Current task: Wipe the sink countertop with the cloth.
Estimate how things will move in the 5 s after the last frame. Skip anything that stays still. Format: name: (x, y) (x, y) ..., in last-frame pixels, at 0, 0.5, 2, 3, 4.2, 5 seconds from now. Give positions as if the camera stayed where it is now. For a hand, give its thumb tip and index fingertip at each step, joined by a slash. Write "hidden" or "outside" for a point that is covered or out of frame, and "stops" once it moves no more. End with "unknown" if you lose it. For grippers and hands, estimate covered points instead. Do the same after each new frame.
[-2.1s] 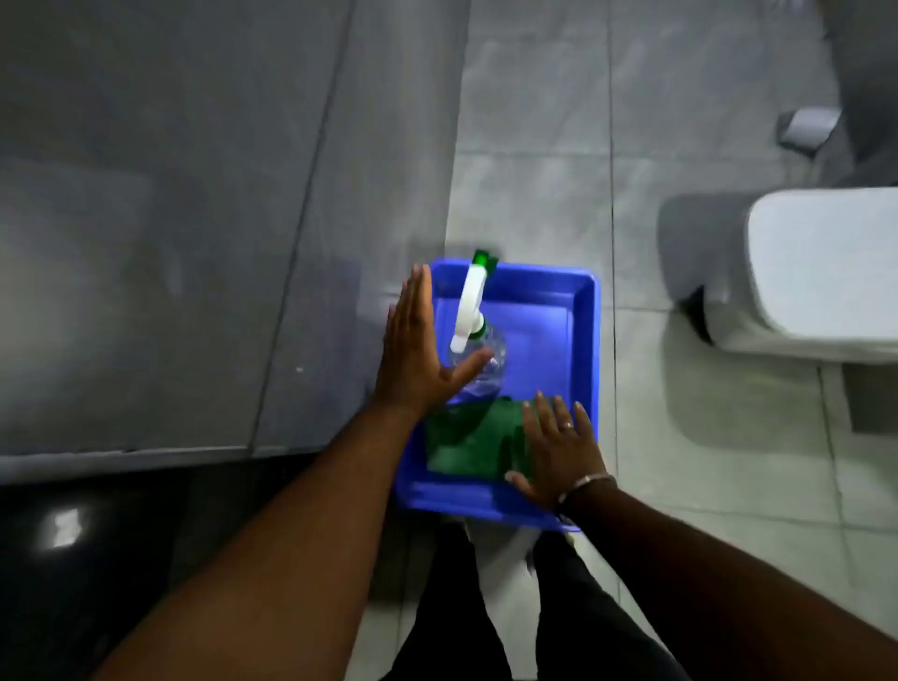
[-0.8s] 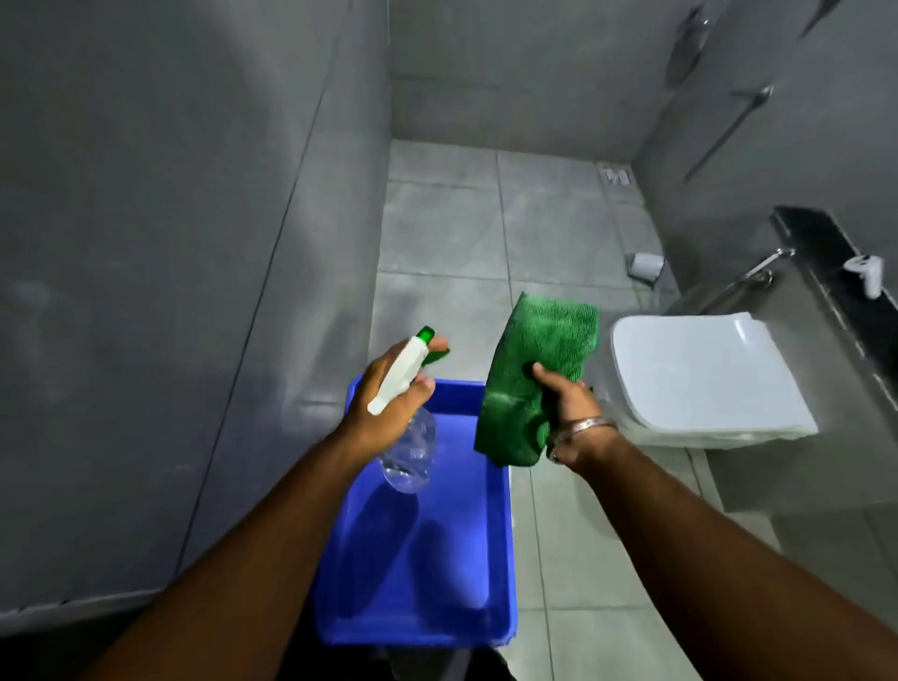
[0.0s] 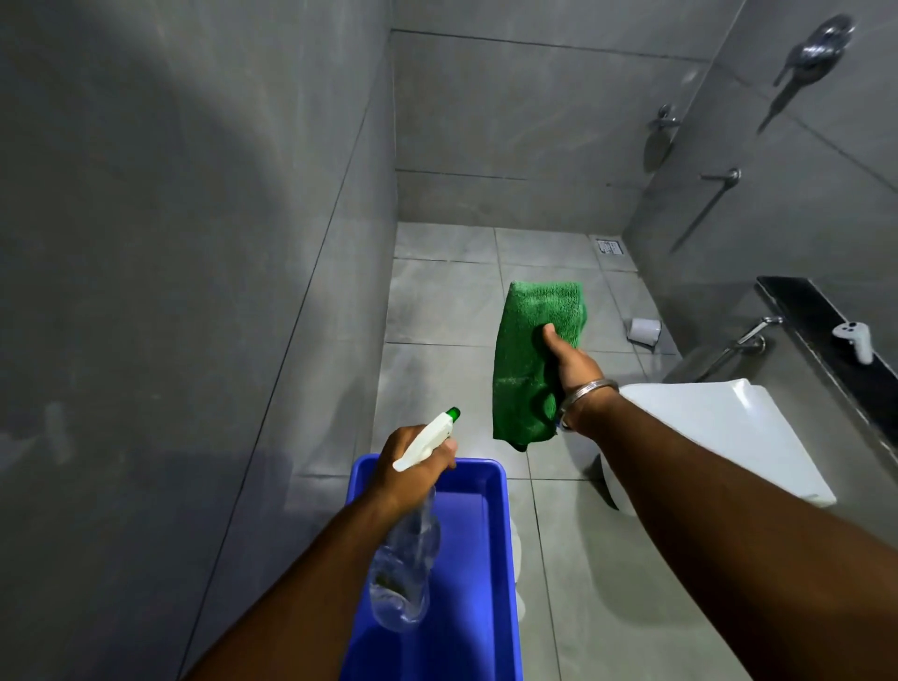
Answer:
green cloth: (533, 362) (529, 388) outside outside outside outside
left hand: (448, 441)/(450, 455) (444, 437)/(444, 445) outside outside outside outside
right hand: (537, 325)/(524, 344) (533, 352)/(516, 371) outside outside outside outside

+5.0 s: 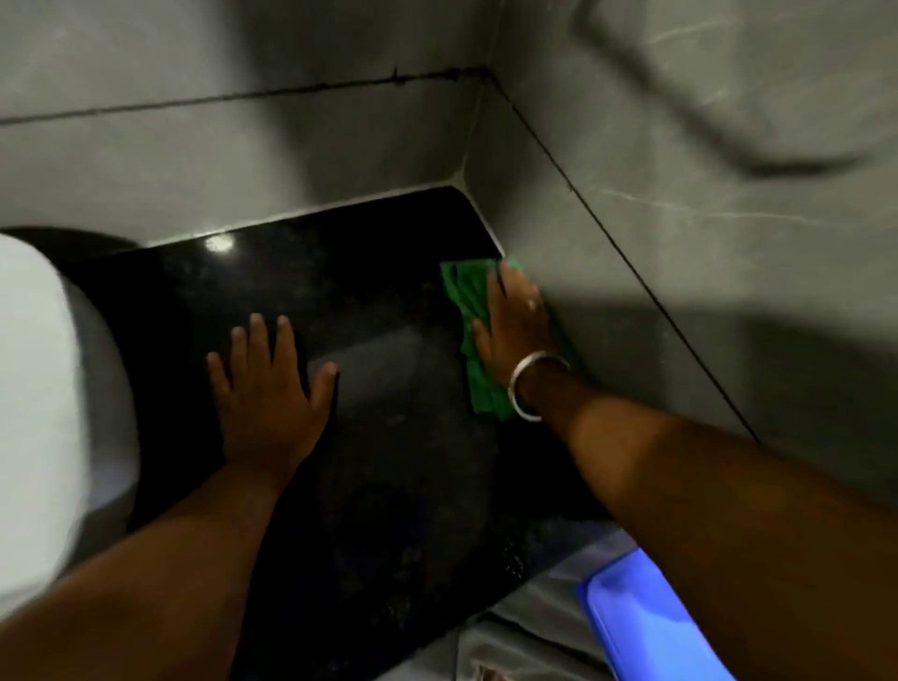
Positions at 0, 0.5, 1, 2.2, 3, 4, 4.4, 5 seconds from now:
green cloth: (494, 337) (593, 500) (564, 497) (248, 677) outside outside outside outside
left hand: (327, 369)/(278, 328) (333, 373)/(290, 331) (335, 375)/(292, 332) outside outside outside outside outside
right hand: (479, 328)/(495, 278) (558, 537)/(557, 464) (539, 512)/(540, 457) outside/(199, 650) outside outside outside outside

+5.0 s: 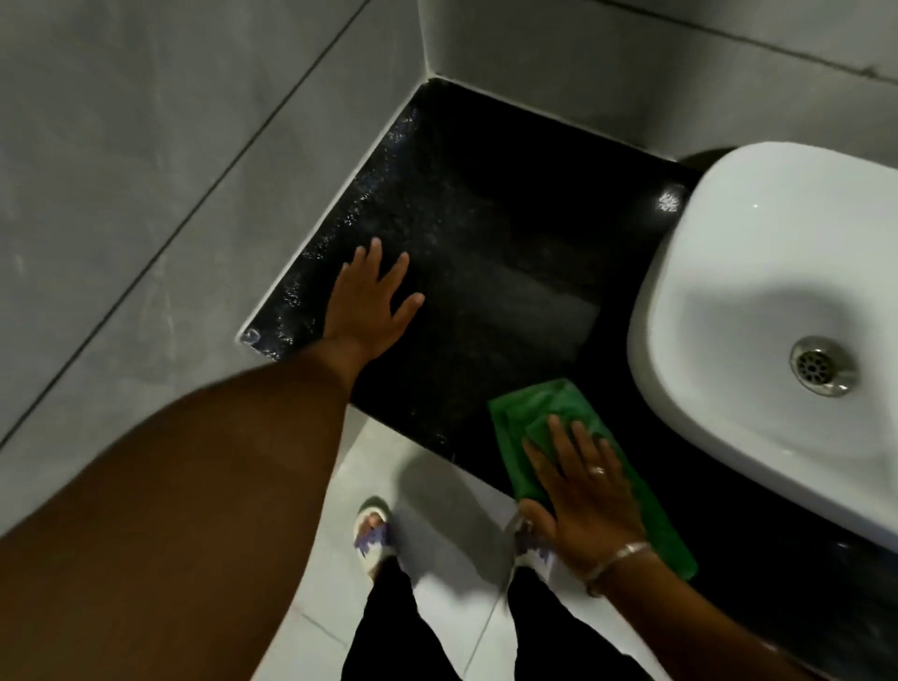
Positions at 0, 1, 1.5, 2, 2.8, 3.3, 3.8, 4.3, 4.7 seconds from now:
green cloth: (582, 475) (426, 376) (419, 372) (357, 331) (357, 256) (392, 204) (439, 129) (423, 158) (430, 151)
left hand: (415, 296)/(401, 256) (381, 275)/(378, 238) (455, 382)/(450, 331) (398, 346)/(396, 291) (391, 261)/(387, 222) (417, 205)/(410, 165) (473, 128)/(442, 81) (453, 157)/(423, 104) (451, 152)/(426, 106)
right hand: (527, 501)/(536, 445) (479, 310)/(508, 279) (496, 299)/(515, 267) (489, 298)/(516, 268) (484, 302)/(514, 270) stops

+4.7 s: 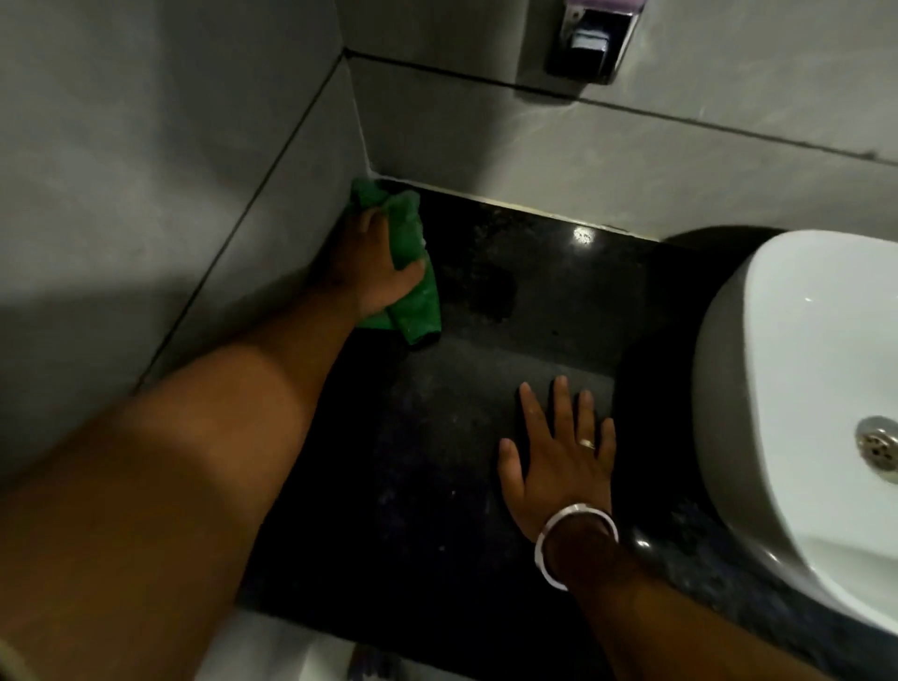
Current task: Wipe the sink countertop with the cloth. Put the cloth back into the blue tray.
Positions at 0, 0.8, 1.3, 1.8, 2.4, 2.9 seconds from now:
green cloth: (393, 263) (357, 364) (316, 549) (316, 581) outside outside
left hand: (423, 264)/(379, 214) (393, 371)/(337, 306) (345, 553)/(293, 470) (289, 505)/(301, 500) outside outside
right hand: (507, 445)/(529, 389) (501, 449)/(529, 393) (481, 576)/(491, 508) (321, 623)/(346, 589) outside outside

